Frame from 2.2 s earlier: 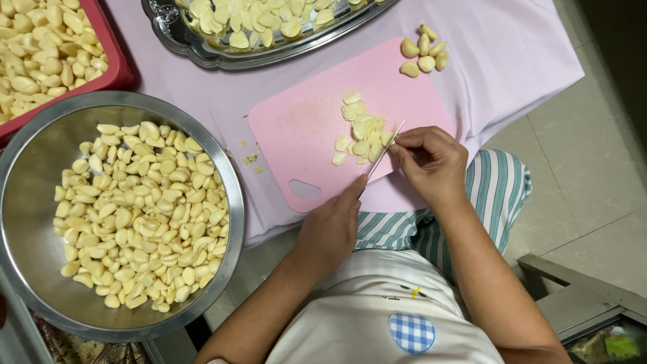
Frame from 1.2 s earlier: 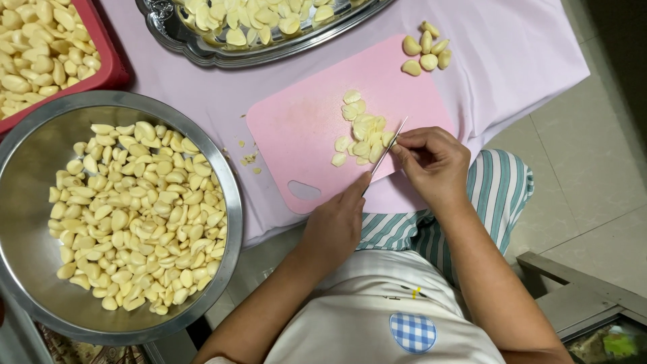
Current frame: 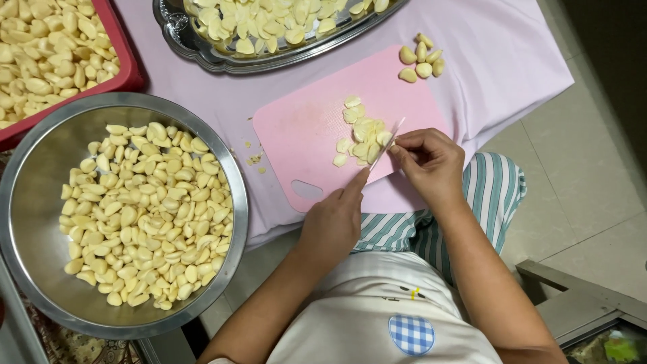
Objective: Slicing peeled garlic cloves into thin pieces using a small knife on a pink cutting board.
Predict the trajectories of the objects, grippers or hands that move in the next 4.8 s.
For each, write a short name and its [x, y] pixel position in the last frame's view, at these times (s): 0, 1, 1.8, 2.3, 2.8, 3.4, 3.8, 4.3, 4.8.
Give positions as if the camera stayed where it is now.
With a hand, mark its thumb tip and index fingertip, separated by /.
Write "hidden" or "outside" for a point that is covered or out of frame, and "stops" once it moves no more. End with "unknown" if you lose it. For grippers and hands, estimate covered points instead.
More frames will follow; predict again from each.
peeled garlic clove: [391, 146] [392, 145] [394, 147] [394, 146] [393, 145] [393, 144] [394, 145] [396, 144] [411, 137]
left hand: [357, 201]/[363, 171] [359, 203]/[365, 177] [368, 194]/[376, 163] [356, 207]/[361, 179] [355, 208]/[360, 180] [362, 200]/[367, 174] [366, 196]/[371, 170] [365, 194]/[370, 167] [347, 196]/[356, 179]
right hand: [392, 146]/[397, 143] [394, 146]/[400, 143] [393, 146]/[401, 143] [394, 146]/[400, 144] [394, 146]/[399, 144] [395, 144]/[400, 142] [395, 145]/[400, 143] [397, 146]/[400, 139] [413, 140]/[419, 130]

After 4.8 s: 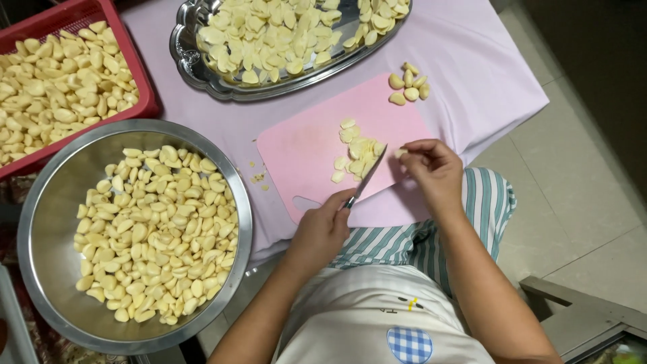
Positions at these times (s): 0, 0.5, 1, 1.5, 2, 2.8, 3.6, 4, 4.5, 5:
small knife with dark green handle: [364, 181] [360, 187] [356, 182] [364, 179] [288, 167] [281, 175] [279, 186] [280, 186] [289, 186] [299, 174]
peeled garlic clove: [400, 154] [398, 8] outside hidden hidden hidden hidden hidden hidden hidden
peeled garlic clove: [411, 68] [411, 68] [411, 68] [408, 66] [316, 129] [289, 147] [282, 156] hidden hidden hidden
small garlic piece: hidden hidden hidden hidden hidden [412, 17] [412, 17] [412, 17] [412, 17] [429, 13]
left hand: [343, 210]/[351, 194] [339, 219]/[345, 186] [335, 218]/[340, 188] [344, 217]/[346, 186] [288, 208]/[283, 176] [287, 229]/[279, 195] [290, 241]/[279, 201] [290, 247]/[281, 205] [296, 249]/[289, 207] [301, 235]/[294, 198]
right hand: [402, 157]/[407, 148] [400, 13]/[399, 5] outside [413, 64]/[405, 67] [320, 135]/[315, 120] [296, 152]/[290, 144] [297, 156]/[288, 149] [287, 156]/[277, 157] [295, 148]/[279, 143] [434, 17]/[434, 15]

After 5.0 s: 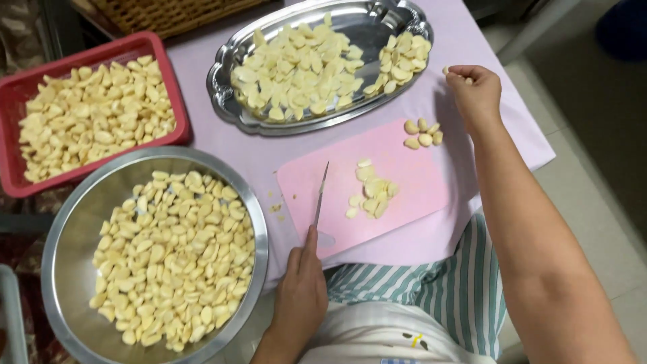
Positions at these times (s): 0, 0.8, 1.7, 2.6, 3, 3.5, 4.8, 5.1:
small knife with dark green handle: [318, 207] [328, 182] [389, 195] [394, 219] [391, 214] [392, 213] [394, 210] [395, 207]
peeled garlic clove: hidden hidden [451, 159] [409, 203] [403, 201] stops
small garlic piece: [447, 71] [439, 29] hidden hidden hidden hidden hidden hidden
left hand: [316, 266]/[312, 230] [326, 239]/[320, 206] [374, 246]/[375, 209] [373, 261]/[380, 229] [371, 265]/[377, 231] [370, 262]/[377, 227] [373, 263]/[381, 227] [375, 260]/[383, 224]
right hand: [449, 72]/[450, 71] [439, 35]/[442, 37] [455, 168]/[455, 144] [411, 210]/[412, 201] [405, 204]/[410, 198] stops

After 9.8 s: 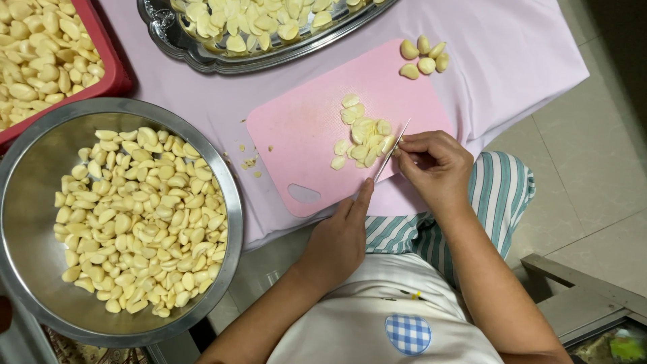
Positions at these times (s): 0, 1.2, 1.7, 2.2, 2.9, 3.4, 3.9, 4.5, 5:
left hand: [361, 222]/[370, 180] [364, 216]/[371, 174] [362, 222]/[370, 181] [366, 218]/[375, 176] [362, 220]/[372, 176] [363, 221]/[371, 179] [361, 224]/[370, 184] [367, 216]/[376, 176] [371, 211]/[380, 169]

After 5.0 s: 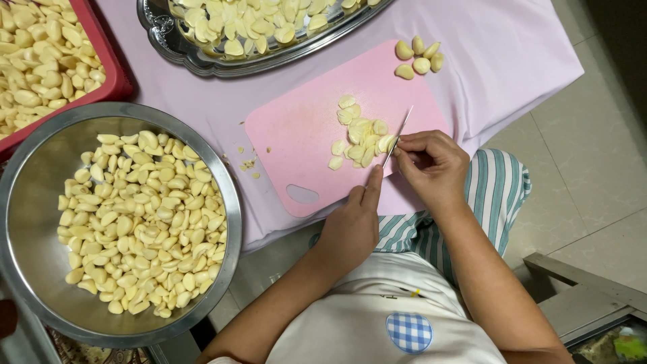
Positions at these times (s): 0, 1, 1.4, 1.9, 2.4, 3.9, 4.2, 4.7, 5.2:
small knife with dark green handle: [391, 148] [376, 166] [373, 167] [374, 165] [374, 167] [394, 108] [386, 118] [317, 174] [384, 172]
peeled garlic clove: [418, 45] [418, 45] [418, 45] [418, 45] [426, 37] [402, 189] [403, 175] [422, 146] [405, 151]
left hand: [370, 210]/[378, 168] [352, 210]/[358, 174] [354, 209]/[361, 171] [352, 208]/[360, 171] [351, 214]/[358, 174] [378, 172]/[375, 133] [365, 185]/[366, 144] [311, 221]/[307, 186] [364, 217]/[368, 181]
right hand: [396, 148]/[399, 147] [398, 146]/[402, 137] outside outside [435, 39]/[428, 28] [411, 196]/[387, 168] [413, 178]/[393, 151] [431, 150]/[414, 136] [407, 164]/[412, 139]

